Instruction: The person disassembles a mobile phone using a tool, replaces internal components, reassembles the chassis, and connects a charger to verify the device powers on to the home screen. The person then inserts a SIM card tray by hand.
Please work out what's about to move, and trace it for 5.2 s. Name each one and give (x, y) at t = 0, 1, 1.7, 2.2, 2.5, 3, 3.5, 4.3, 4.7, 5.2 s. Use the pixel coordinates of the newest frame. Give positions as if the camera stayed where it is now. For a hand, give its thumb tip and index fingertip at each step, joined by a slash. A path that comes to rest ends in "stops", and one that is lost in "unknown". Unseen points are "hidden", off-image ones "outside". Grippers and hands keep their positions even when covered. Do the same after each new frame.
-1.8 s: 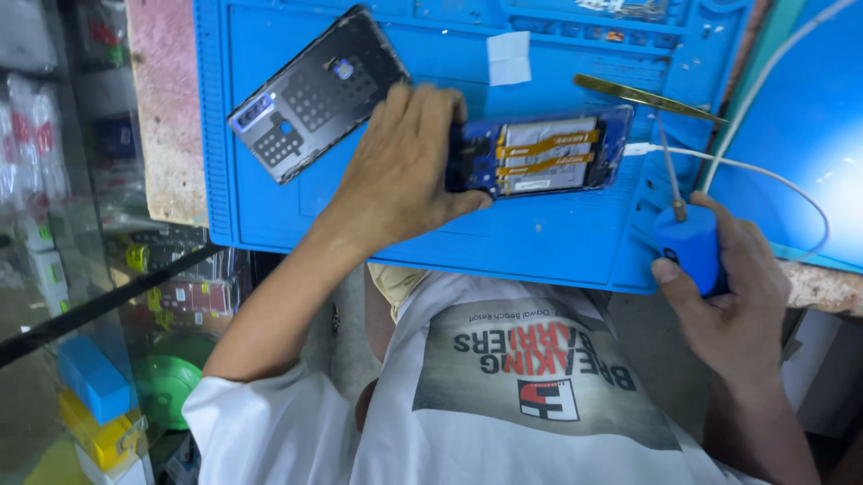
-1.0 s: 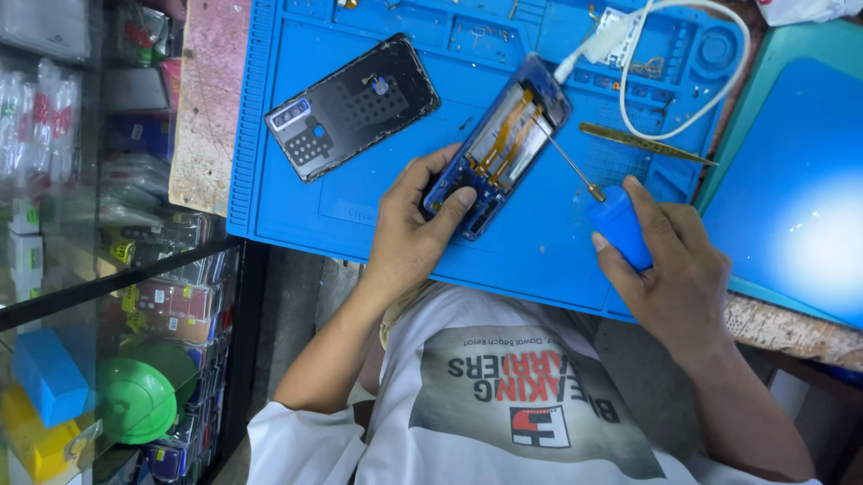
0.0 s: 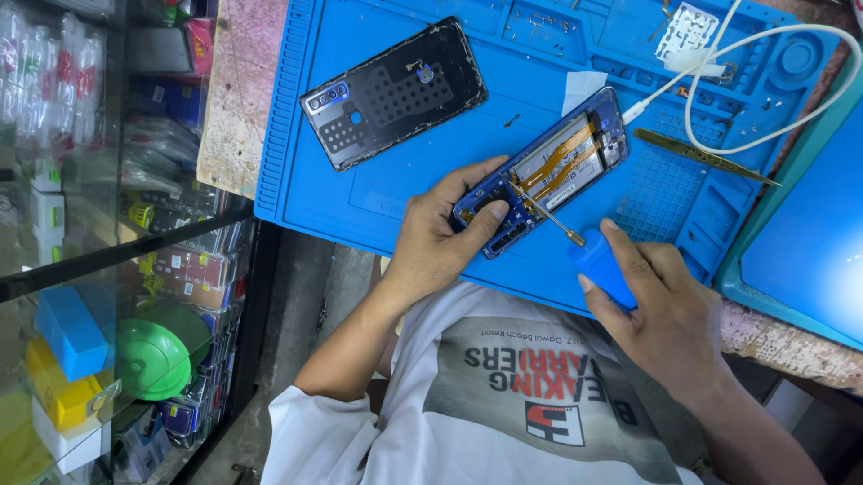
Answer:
blue smartphone with open back: (539, 172) (540, 171) (557, 171) (553, 178) (537, 166) (534, 168) (544, 181) (546, 173) (530, 161) (527, 160)
blue rotary glue remover tool: (605, 268) (612, 265) (635, 245) (623, 263) (613, 253) (614, 250) (641, 218) (648, 230) (636, 227) (639, 219)
white charging cable: (850, 47) (845, 56) (639, 110) (722, 151) (854, 35) (844, 35) (610, 127) (684, 119) (828, 31) (827, 25)
right hand: (585, 285)/(608, 227) (592, 280)/(619, 225) (619, 263)/(648, 222) (606, 275)/(632, 223) (589, 269)/(617, 214) (590, 266)/(621, 208) (620, 225)/(644, 182) (623, 236)/(653, 187) (617, 239)/(649, 183) (619, 233)/(655, 177)

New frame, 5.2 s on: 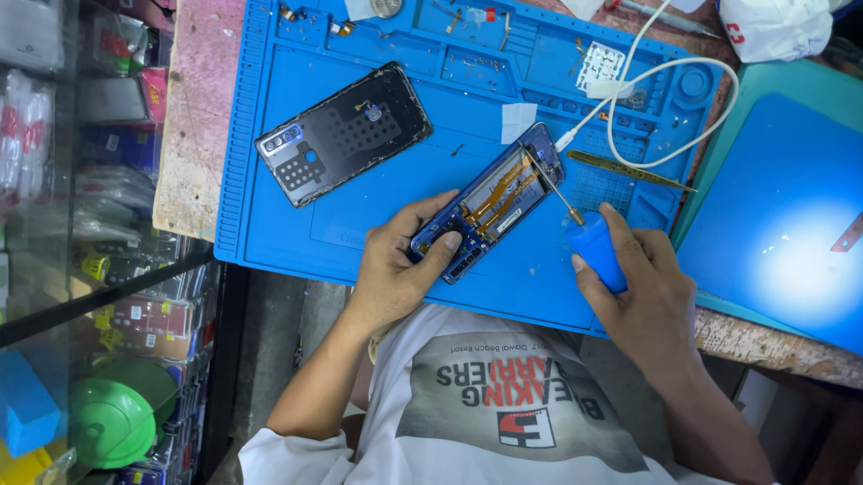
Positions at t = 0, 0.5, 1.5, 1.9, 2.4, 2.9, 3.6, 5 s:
blue smartphone with open back: (485, 202) (489, 203) (486, 218) (481, 226) (481, 224) (483, 223) (482, 222) (454, 212)
blue rotary glue remover tool: (596, 251) (601, 247) (634, 257) (616, 264) (613, 260) (615, 257) (614, 252) (652, 267)
white charging cable: (732, 78) (736, 78) (741, 97) (744, 110) (746, 104) (745, 106) (740, 104) (750, 168)
left hand: (455, 237)/(455, 197) (454, 237)/(452, 198) (450, 241)/(447, 198) (438, 229)/(442, 196) (438, 230)/(443, 197) (440, 231)/(444, 196) (439, 231)/(441, 197) (405, 201)/(409, 187)
right hand: (579, 264)/(606, 211) (582, 260)/(611, 207) (611, 265)/(646, 214) (602, 280)/(620, 223) (599, 276)/(616, 219) (599, 271)/(620, 219) (599, 266)/(623, 214) (631, 281)/(658, 231)

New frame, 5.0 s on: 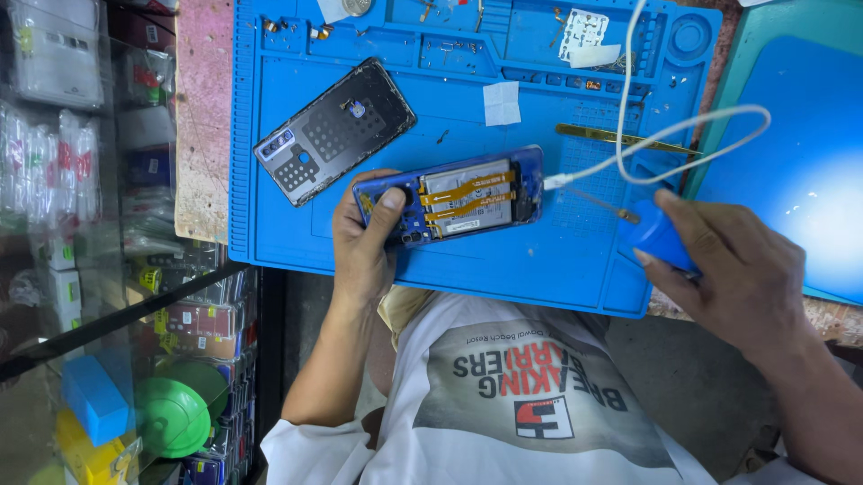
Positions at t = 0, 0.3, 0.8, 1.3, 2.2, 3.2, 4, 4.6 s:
blue smartphone with open back: (449, 198) (452, 208) (455, 216) (455, 219) (467, 222) (475, 215) (484, 213) (481, 211)
blue rotary glue remover tool: (663, 236) (656, 251) (664, 251) (666, 249) (623, 244) (603, 240) (562, 246) (546, 248)
white charging cable: (763, 116) (764, 143) (766, 162) (762, 161) (762, 163) (754, 154) (728, 160) (712, 157)
left hand: (397, 193)/(403, 178) (390, 187)/(401, 174) (400, 196)/(408, 185) (402, 197)/(409, 190) (413, 203)/(420, 196) (421, 201)/(428, 189) (433, 205)/(439, 188) (434, 203)/(438, 180)
right hand: (644, 253)/(665, 197) (643, 271)/(654, 213) (655, 272)/(661, 213) (659, 273)/(663, 210) (617, 268)/(612, 208) (593, 265)/(589, 205) (554, 268)/(544, 210) (535, 267)/(534, 212)

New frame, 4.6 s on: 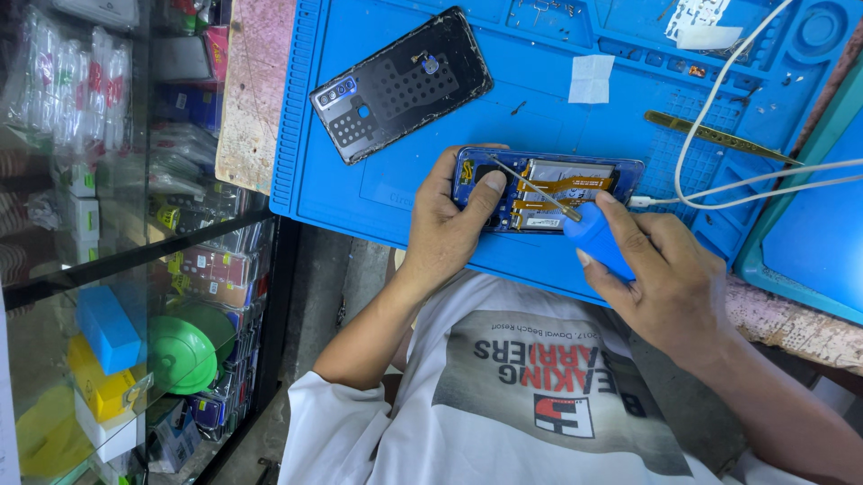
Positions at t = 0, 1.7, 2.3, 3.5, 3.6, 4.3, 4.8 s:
blue smartphone with open back: (546, 193) (547, 198) (607, 124) (594, 131) stops
blue rotary glue remover tool: (599, 241) outside outside stops
white charging cable: (836, 167) outside (859, 207) (857, 208) (857, 204) outside outside
left hand: (498, 177)/(503, 152) (495, 178)/(496, 135) (509, 131)/(541, 141) (509, 131)/(534, 138) (509, 131)/(533, 141) (508, 134)/(528, 148) (506, 131)/(523, 149)
right hand: (586, 259)/(601, 201) (657, 33)/outside (635, 162)/(618, 131) (705, 96)/(603, 121) (699, 95)/(602, 122) (673, 107)/(603, 135) (665, 104)/(598, 146)

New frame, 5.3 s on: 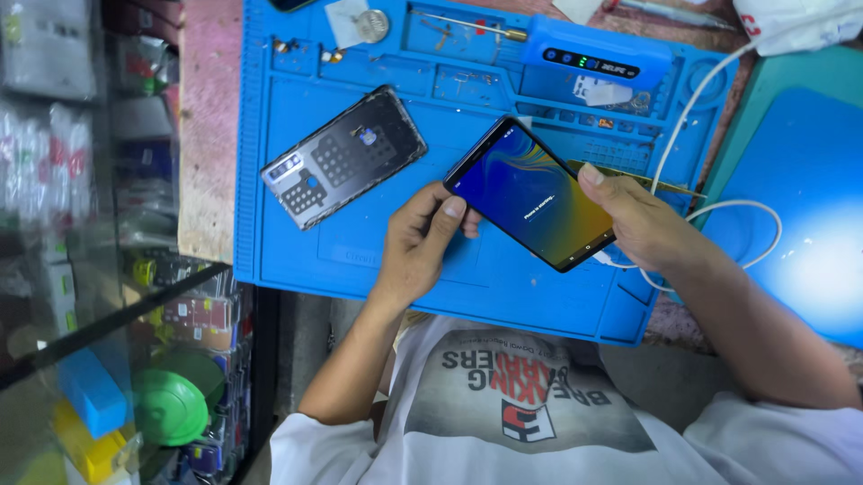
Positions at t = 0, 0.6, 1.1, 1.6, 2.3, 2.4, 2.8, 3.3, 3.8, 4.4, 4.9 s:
blue smartphone with open back: (533, 194) (563, 201) (551, 204) (542, 199) (534, 192) (535, 196) (537, 201) (531, 202) (506, 205) (532, 177) (546, 171)
white charging cable: (774, 218) (840, 218) (810, 257) (794, 246) (760, 229) (766, 226) (782, 235) (758, 253) (729, 267) (717, 285) (723, 290)
left hand: (458, 204)/(475, 209) (487, 208)/(497, 221) (473, 210)/(487, 204) (466, 205)/(474, 206) (459, 195)/(468, 185) (464, 197)/(473, 185) (466, 201)/(473, 198) (457, 206)/(461, 212) (438, 204)/(456, 185) (542, 262)/(466, 166) (559, 194)/(500, 137)
right hand: (590, 170)/(548, 200) (620, 167)/(573, 191) (613, 170)/(553, 185) (605, 164)/(552, 184) (600, 157)/(542, 172) (605, 155)/(547, 170) (611, 160)/(543, 185) (613, 164)/(539, 183) (562, 258)/(528, 199) (605, 230)/(537, 166) (619, 236)/(544, 155)

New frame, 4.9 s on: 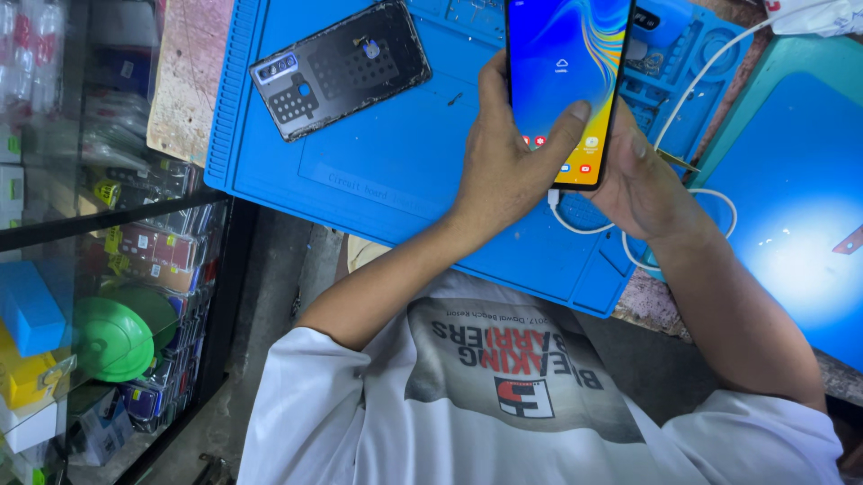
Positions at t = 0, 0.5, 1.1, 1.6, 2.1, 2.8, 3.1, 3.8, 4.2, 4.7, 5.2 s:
blue smartphone with open back: (566, 81) (574, 93) (568, 107) (554, 111) (557, 107) (565, 104) (553, 108) (559, 106) (573, 116) stops
white charging cable: (731, 206) (731, 202) (719, 197) (734, 197) (741, 201) (749, 199) (748, 203) (734, 203) stops
left hand: (574, 111)/(521, 46) (504, 114)/(552, 118) (506, 127)/(548, 114) (535, 135)/(540, 102) (527, 119)/(545, 93) (506, 136)/(552, 126) (495, 131)/(540, 132) (497, 132)/(541, 142) (508, 137)/(557, 137) stops
right hand: (642, 133)/(563, 72) (655, 125)/(569, 85) (673, 97)/(555, 101) (668, 106)/(557, 100) (672, 111)/(563, 91) (682, 131)/(583, 93) (644, 121)/(578, 109) (596, 134)/(574, 121) (599, 127)/(578, 114) (623, 119)/(581, 115) (637, 112)/(584, 120)

